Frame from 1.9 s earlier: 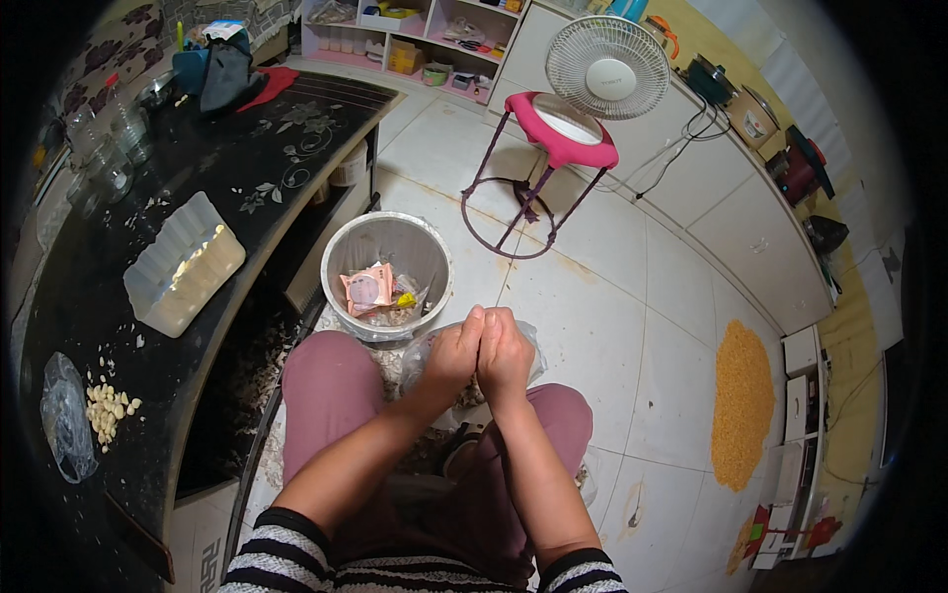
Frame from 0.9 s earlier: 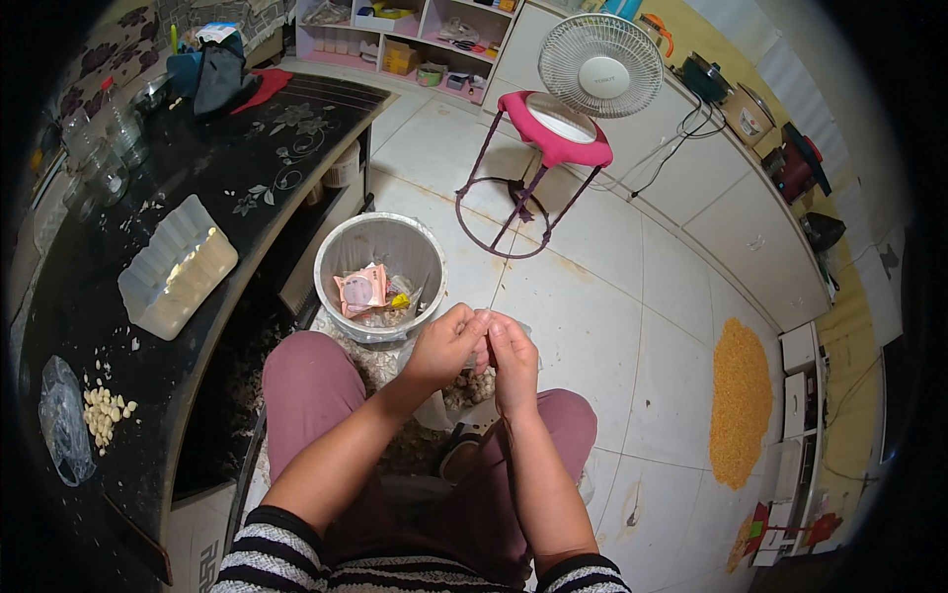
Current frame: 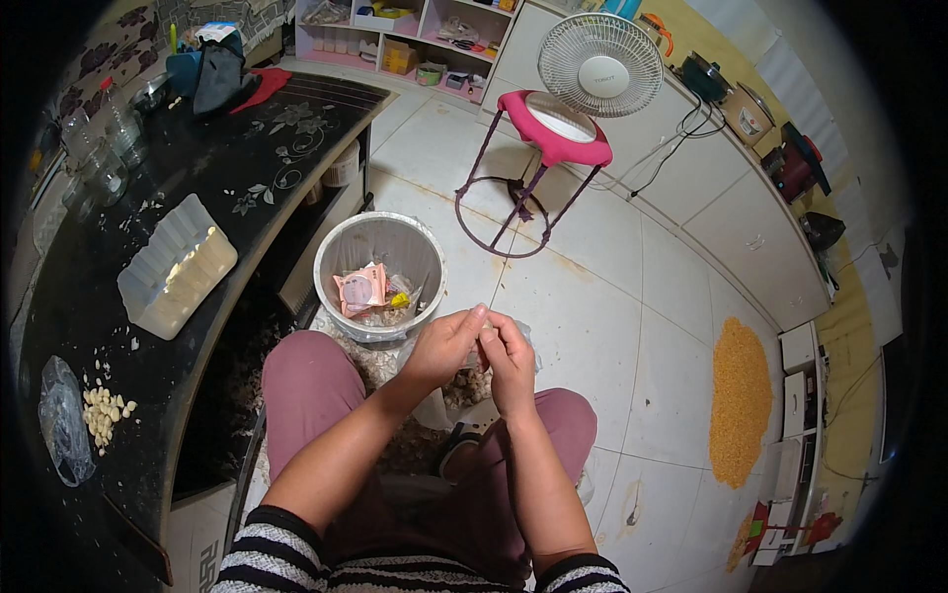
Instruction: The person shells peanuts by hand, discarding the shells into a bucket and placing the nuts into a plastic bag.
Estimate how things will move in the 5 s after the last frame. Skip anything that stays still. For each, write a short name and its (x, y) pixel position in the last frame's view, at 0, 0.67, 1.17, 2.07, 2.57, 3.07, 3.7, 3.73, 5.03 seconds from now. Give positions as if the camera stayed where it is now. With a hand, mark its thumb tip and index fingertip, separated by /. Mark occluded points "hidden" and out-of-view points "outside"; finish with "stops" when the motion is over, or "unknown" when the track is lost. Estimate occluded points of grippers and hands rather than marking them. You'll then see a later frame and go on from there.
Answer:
left hand: (478, 309)/(487, 333) (485, 322)/(489, 328) (485, 327)/(494, 329) (488, 342)/(500, 322) (487, 330)/(490, 330) (479, 320)/(484, 348) (480, 322)/(487, 343) (482, 322)/(487, 341) (480, 346)/(481, 325)
right hand: (486, 330)/(479, 315) (494, 331)/(489, 316) (496, 334)/(496, 317) (501, 336)/(504, 326) (492, 339)/(497, 325) (480, 342)/(484, 328) (485, 335)/(474, 326) (486, 335)/(475, 325) (494, 342)/(488, 325)

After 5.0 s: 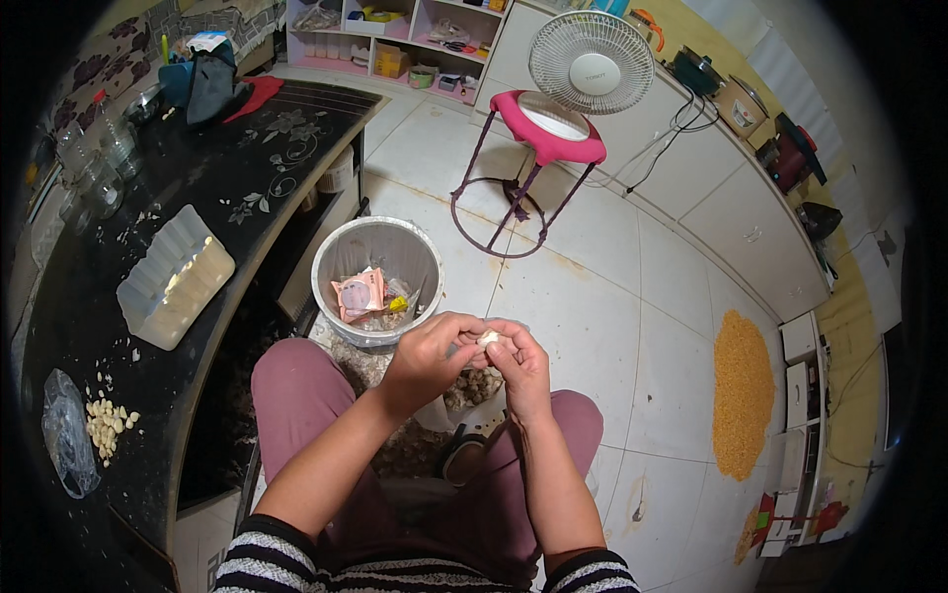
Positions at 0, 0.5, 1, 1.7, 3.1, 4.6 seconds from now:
small garlic bulb piece: (487, 338) (487, 341) (484, 345) (485, 341) (490, 351) (485, 361)
left hand: (478, 347)/(479, 327) (472, 342)/(477, 320) (473, 341)/(474, 326) (482, 348)/(483, 320) (489, 361)/(492, 335) (480, 372)/(491, 353)
right hand: (492, 343)/(487, 326) (482, 350)/(485, 331) (477, 353)/(482, 337) (494, 343)/(479, 329) (505, 342)/(477, 336) (492, 360)/(470, 352)

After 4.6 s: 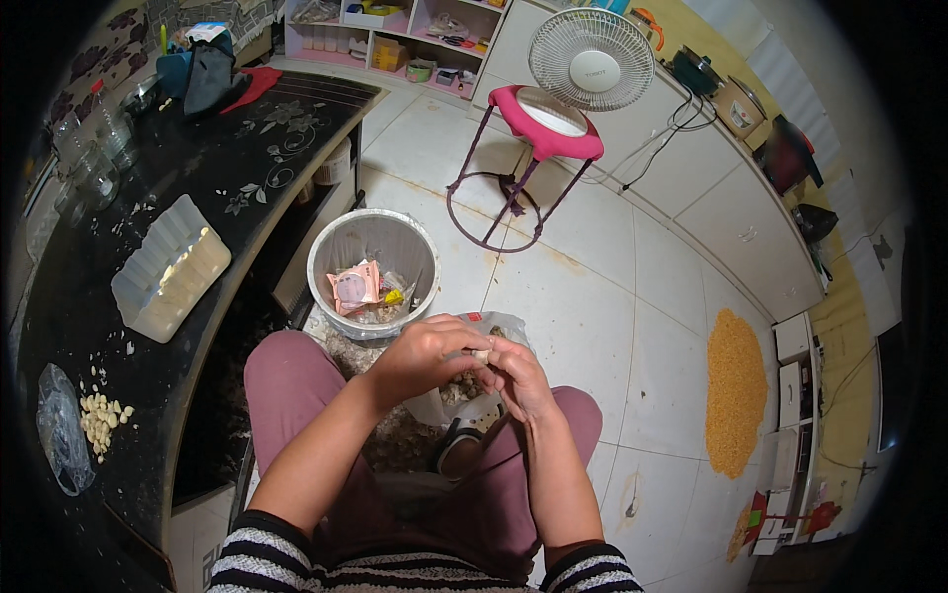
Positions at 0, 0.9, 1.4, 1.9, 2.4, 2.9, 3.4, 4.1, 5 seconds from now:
small garlic bulb piece: (483, 354) (485, 349) (487, 336) (485, 334) (483, 331) (481, 328) (473, 341) (475, 352) (476, 334)
left hand: (477, 365)/(489, 346) (478, 361)/(484, 341) (492, 341)/(499, 324) (483, 314)/(498, 313) (470, 299)/(491, 302) (479, 338)/(490, 313) (469, 359)/(483, 330) (466, 368)/(481, 339) (468, 342)/(479, 321)
right hand: (489, 353)/(468, 345) (492, 352)/(471, 355) (502, 333)/(480, 342) (498, 312)/(482, 331) (491, 303)/(467, 321) (501, 314)/(478, 322) (486, 343)/(463, 346) (484, 354)/(460, 353) (484, 343)/(470, 332)

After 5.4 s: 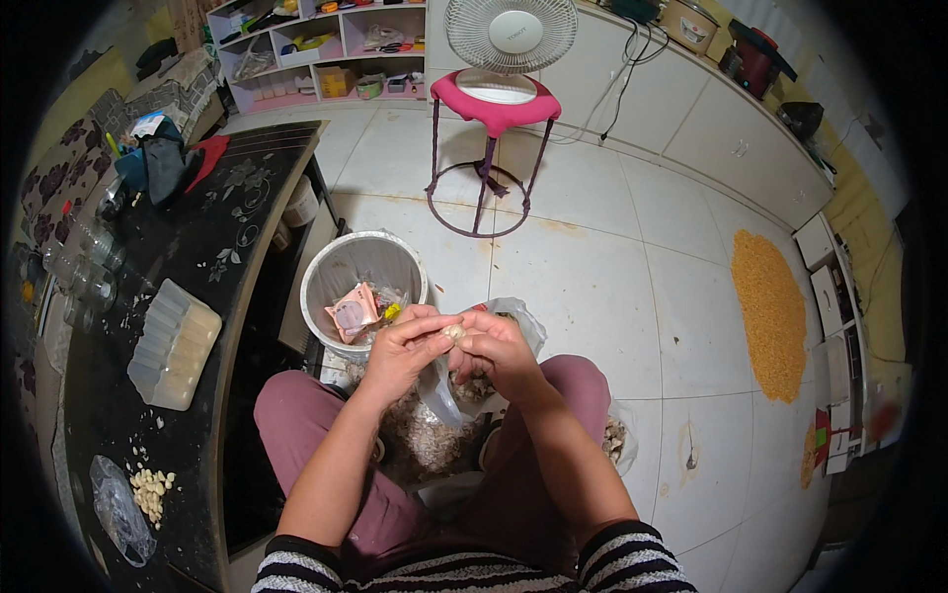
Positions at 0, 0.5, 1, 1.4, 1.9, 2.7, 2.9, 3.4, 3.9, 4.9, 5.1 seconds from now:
small garlic bulb piece: (453, 334) (454, 337) (455, 330) (456, 333) (456, 331) (447, 324) (449, 320) (454, 310) (459, 315) (435, 306) (424, 311)
left hand: (449, 341)/(455, 320) (447, 344)/(455, 323) (449, 338)/(456, 318) (450, 341)/(456, 320) (445, 322)/(449, 356) (432, 307)/(451, 348) (434, 309)/(455, 346) (436, 298)/(454, 344) (445, 305)/(462, 337) (419, 302)/(443, 303) (409, 305)/(433, 307)
right hand: (463, 337)/(449, 335) (469, 330)/(453, 334) (470, 330)/(455, 332) (472, 331)/(457, 333) (449, 341)/(457, 332) (443, 333)/(450, 330) (449, 325)/(451, 325) (467, 304)/(457, 309) (474, 302)/(464, 307) (503, 310)/(485, 291) (495, 314)/(482, 292)

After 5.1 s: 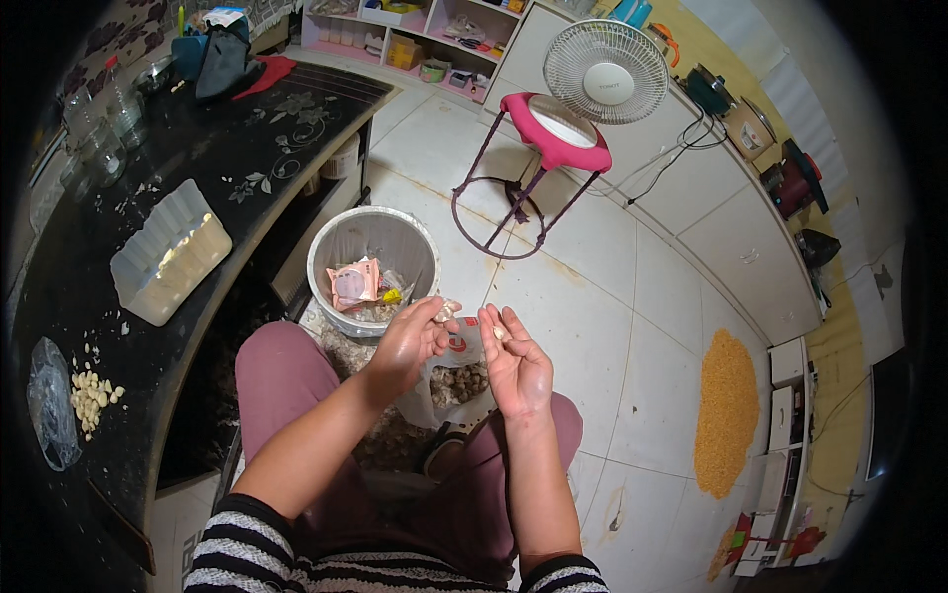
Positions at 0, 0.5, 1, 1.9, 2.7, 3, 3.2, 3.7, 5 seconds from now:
small garlic bulb piece: (446, 311) (428, 324) (426, 324) (413, 315) (297, 304) (293, 297) (292, 297) (377, 310) (413, 333)
pale garlic clove: (499, 334) (477, 326) (464, 325) (462, 322) (364, 259) (200, 195) hidden hidden hidden
left hand: (435, 300)/(455, 310) (464, 326)/(465, 318) (454, 324)/(454, 323) (437, 313)/(435, 313) (278, 292)/(301, 278) (276, 285)/(305, 280) (279, 282)/(311, 281) (362, 292)/(394, 289) (415, 324)/(406, 340)
right hand: (510, 337)/(503, 312) (490, 324)/(477, 312) (469, 328)/(465, 315) (467, 323)/(468, 314) (361, 262)/(360, 257) (204, 196)/(205, 187) (247, 215)/(245, 200) (380, 322)/(381, 310) (423, 334)/(414, 327)

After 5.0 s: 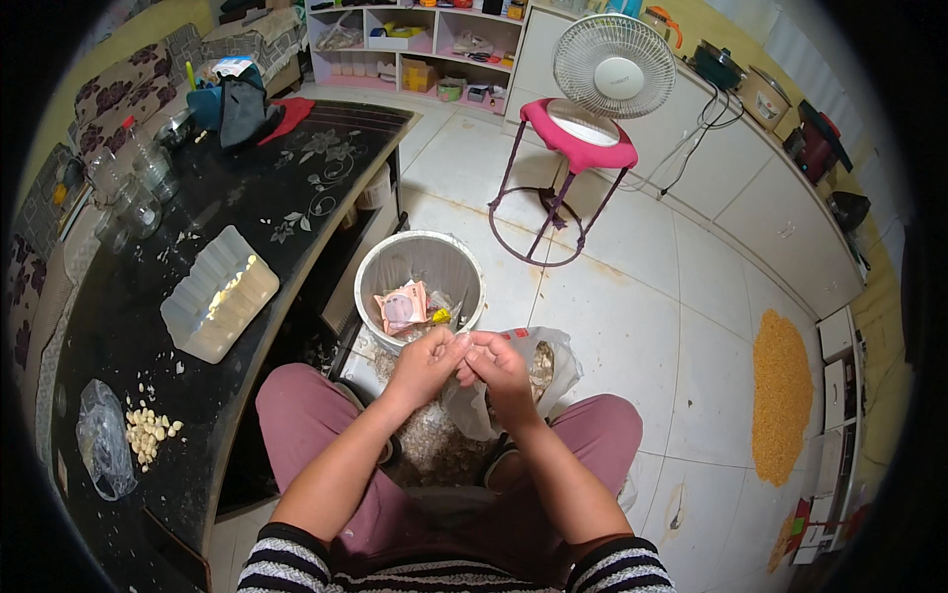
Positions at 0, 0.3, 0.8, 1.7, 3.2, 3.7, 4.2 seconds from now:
small garlic bulb piece: (462, 350) hidden hidden hidden (484, 341) (492, 354) hidden
left hand: (463, 341)/(456, 357) (468, 336)/(460, 353) (473, 325)/(474, 341) (481, 332)/(478, 346) (456, 321)/(469, 330) (456, 325)/(462, 324) (451, 323)/(461, 327)
right hand: (472, 350)/(463, 344) (482, 333)/(470, 344) (490, 329)/(478, 334) (495, 331)/(485, 346) (499, 326)/(471, 329) (466, 345)/(468, 332) (467, 347)/(468, 338)

